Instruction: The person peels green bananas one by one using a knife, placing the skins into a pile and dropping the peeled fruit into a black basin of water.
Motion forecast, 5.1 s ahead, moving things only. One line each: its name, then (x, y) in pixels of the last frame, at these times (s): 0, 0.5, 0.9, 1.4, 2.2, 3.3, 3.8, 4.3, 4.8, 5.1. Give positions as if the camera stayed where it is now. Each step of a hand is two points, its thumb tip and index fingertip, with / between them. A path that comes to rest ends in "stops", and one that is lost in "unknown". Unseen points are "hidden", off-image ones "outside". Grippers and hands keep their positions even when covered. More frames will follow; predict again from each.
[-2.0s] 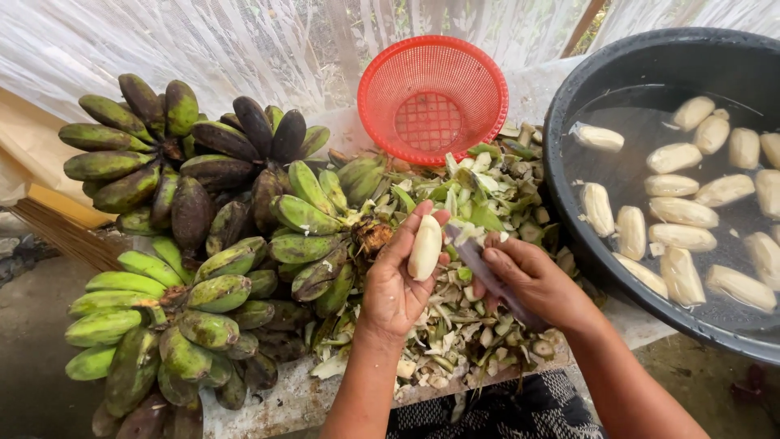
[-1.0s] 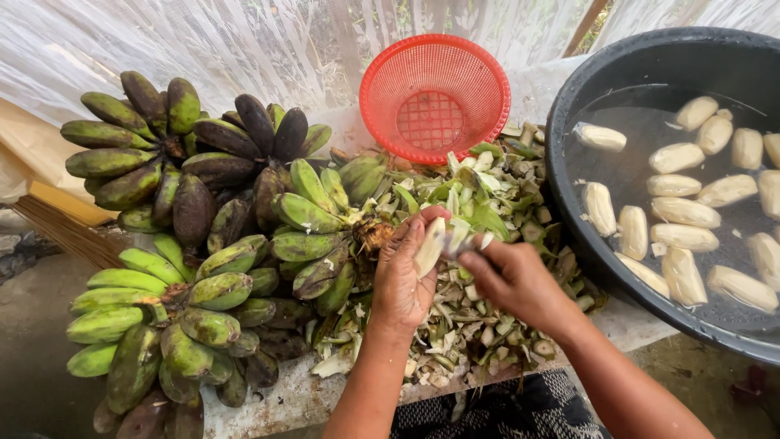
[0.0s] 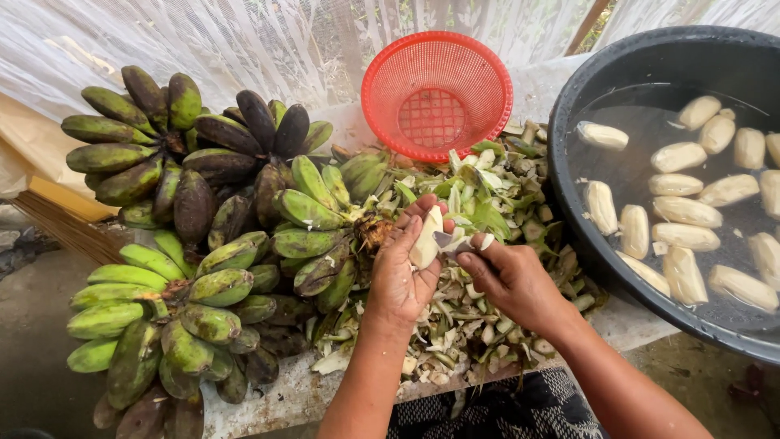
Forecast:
kitchen knife: (463, 244) (454, 262) (500, 256) (468, 232) (442, 276) (466, 235) (448, 261) (442, 281) (457, 236) (436, 279)
peeled banana: (427, 239) (426, 237) (425, 233) (427, 244) (427, 246) (426, 246) (427, 251) (420, 248) (428, 257) (421, 250)
left hand: (415, 219)/(429, 202) (412, 221)/(419, 203) (403, 215)/(424, 204) (415, 226)/(441, 201) (415, 225)/(439, 201) (416, 220)/(434, 202) (420, 229)/(428, 210) (408, 233)/(421, 212) (421, 241)/(426, 221) (408, 231)/(415, 216)
right hand: (463, 260)/(467, 263) (453, 281)/(455, 259) (498, 238)/(490, 260) (466, 240)/(475, 258) (451, 291)/(464, 298) (480, 251)/(464, 225) (458, 280)/(446, 231) (458, 298)/(441, 254) (466, 253)/(456, 213) (451, 301)/(436, 262)

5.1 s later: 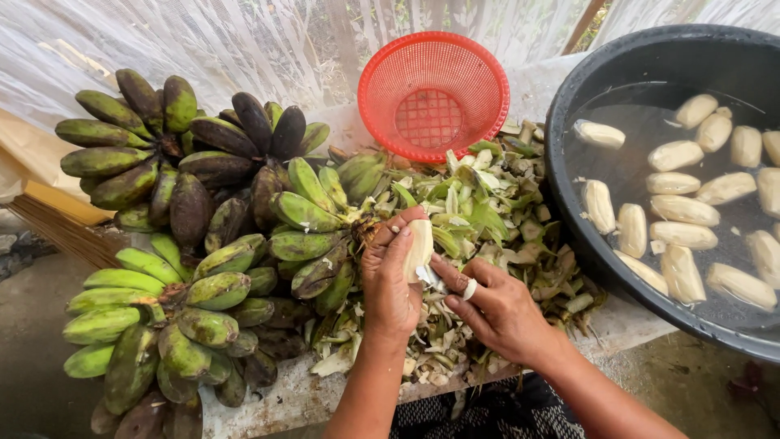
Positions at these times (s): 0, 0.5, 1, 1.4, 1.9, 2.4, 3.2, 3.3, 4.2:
kitchen knife: (434, 279) (452, 231) (436, 267) (445, 266) (492, 266) (454, 229) (446, 239) (438, 250) (438, 255)
left hand: (405, 231)/(412, 216) (415, 240)/(423, 225) (407, 233)/(414, 217) (410, 236)/(416, 223) (404, 238)/(420, 216) (365, 225)/(418, 206) (352, 232)/(387, 184) (350, 232)/(386, 183) (412, 226)/(427, 216)
right hand: (449, 301)/(434, 262) (460, 245)/(455, 208) (450, 288)/(436, 246) (456, 286)/(440, 248) (487, 242)/(466, 261) (459, 240)/(473, 233) (448, 250)/(456, 244) (441, 263)/(446, 249) (446, 268)/(453, 257)

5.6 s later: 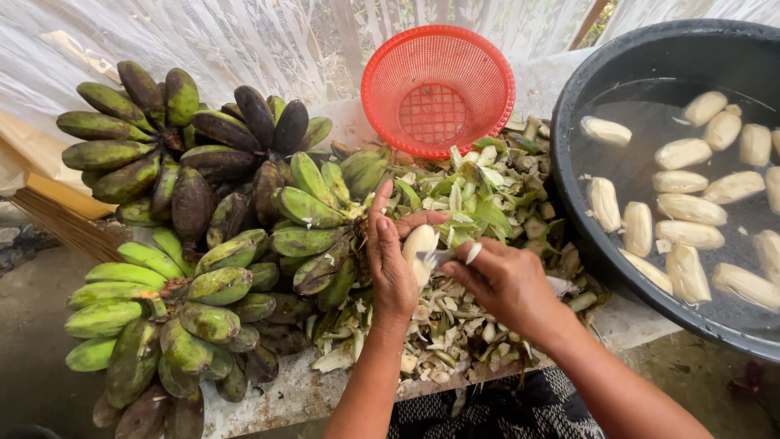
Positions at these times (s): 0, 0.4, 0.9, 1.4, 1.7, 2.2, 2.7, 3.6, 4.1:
kitchen knife: (439, 259) (451, 260) (438, 263) (443, 252) (446, 281) (509, 262) (485, 255) (511, 274) (517, 261)
peeled banana: (419, 254) (409, 250) (421, 248) (429, 251) (424, 246) (451, 235) (426, 223) (461, 259) (475, 250)
left hand: (375, 217)/(391, 179) (398, 214)/(409, 192) (416, 218)/(425, 192) (421, 216)/(415, 186) (410, 213)/(407, 198) (429, 235)/(433, 207) (432, 232)/(415, 190) (481, 281)/(468, 239) (476, 278)/(468, 233)
right hand: (448, 270)/(453, 260) (457, 267)/(458, 261) (443, 277)/(449, 268) (450, 265)/(456, 255) (453, 291)/(454, 282) (502, 242)/(494, 223) (488, 272)/(471, 234) (496, 237)/(473, 209) (494, 251)/(487, 246)

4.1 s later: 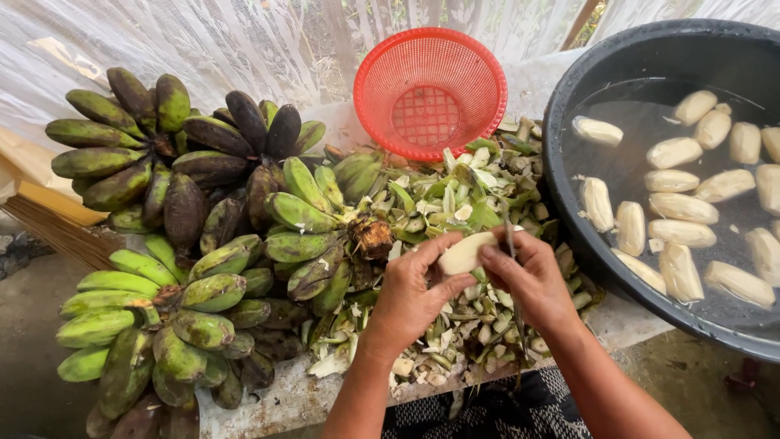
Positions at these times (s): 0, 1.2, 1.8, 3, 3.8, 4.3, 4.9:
kitchen knife: (512, 262) (302, 197) (422, 205) (423, 197) (474, 242) (471, 252) (458, 283)
peeled banana: (467, 254) (579, 159) stops
green banana: (300, 213) (287, 214) (374, 221) (385, 180) (398, 249) (416, 247) (441, 256)
left hand: (471, 280)/(462, 236) (334, 245)/(289, 212) (324, 238)/(288, 221) (318, 236)/(300, 235) (402, 253)/(389, 219) (449, 262)/(424, 226) (471, 278)/(458, 240)
right hand: (489, 253)/(482, 247) (299, 241)/(307, 171) (390, 215)/(391, 202) (375, 187)/(404, 150) (453, 264)/(453, 235) (477, 272)/(459, 217) (474, 303)/(462, 266)

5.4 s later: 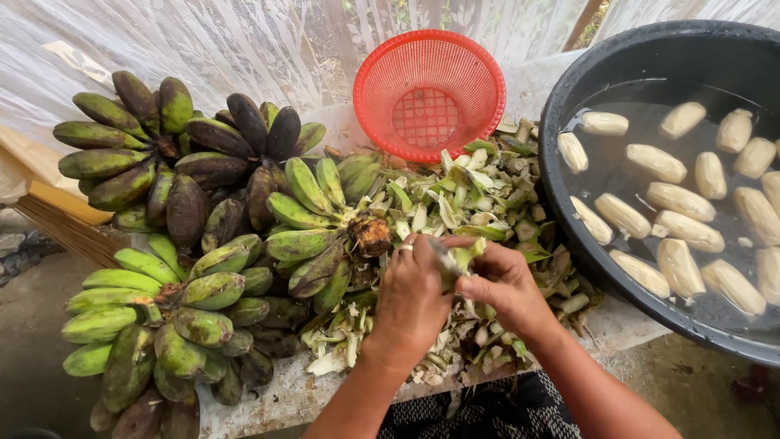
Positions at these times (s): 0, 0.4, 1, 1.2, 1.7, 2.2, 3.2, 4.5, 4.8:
kitchen knife: (448, 261) (501, 247) (432, 271) (435, 275) (458, 251) (466, 253) (426, 282) (431, 273) (426, 280)
green banana: (453, 262) (426, 278) (409, 246) (410, 251) (417, 259) (402, 270) (394, 240) (394, 254) (397, 252)
left hand: (458, 280)/(444, 247) (450, 285)/(439, 266) (387, 255)/(406, 234) (391, 256)/(408, 233) (405, 272)/(412, 240) (385, 257)/(411, 241) (381, 239)/(386, 213) (370, 252)/(392, 223) (383, 256)/(397, 227)
right hand: (456, 289)/(447, 260) (526, 224)/(482, 221) (435, 300)/(437, 239) (438, 300)/(438, 238) (467, 269)/(457, 251) (473, 265)/(469, 247) (429, 310)/(427, 246) (437, 298)/(430, 238) (432, 303)/(421, 246)

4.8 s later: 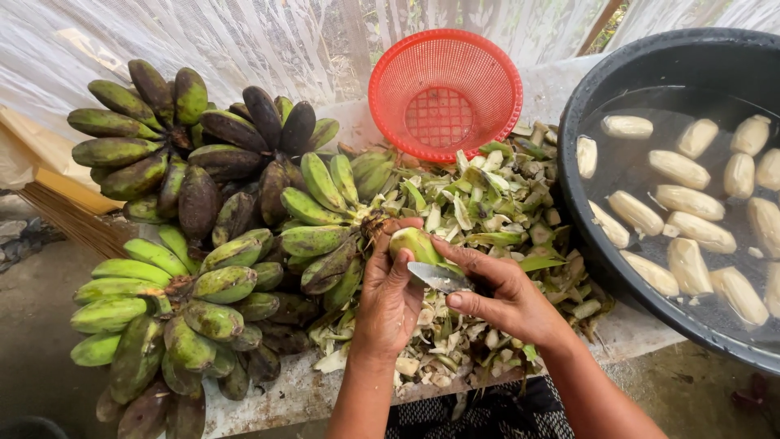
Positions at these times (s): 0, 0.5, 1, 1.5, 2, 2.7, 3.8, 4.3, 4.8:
kitchen knife: (441, 278) (451, 241) (432, 228) (433, 227) (466, 243) (489, 244) (464, 252) (432, 252) (448, 241)
green banana: (414, 249) (419, 239) (427, 208) (422, 211) (430, 223) (409, 216) (416, 226) (409, 215) (415, 221)
left hand: (400, 253)/(414, 224) (414, 242)/(420, 214) (409, 213)/(410, 184) (418, 223)/(409, 195) (440, 238)/(423, 214) (376, 220)/(387, 197) (407, 242)/(399, 209) (382, 211)/(396, 181) (396, 221)/(399, 186)
right hand: (447, 301)/(437, 244) (449, 250)/(440, 227) (446, 254)/(458, 176) (447, 252)/(431, 195) (464, 215)/(447, 208) (509, 225)/(481, 203) (461, 226)/(440, 218) (439, 280)/(443, 208) (453, 258)/(440, 222)

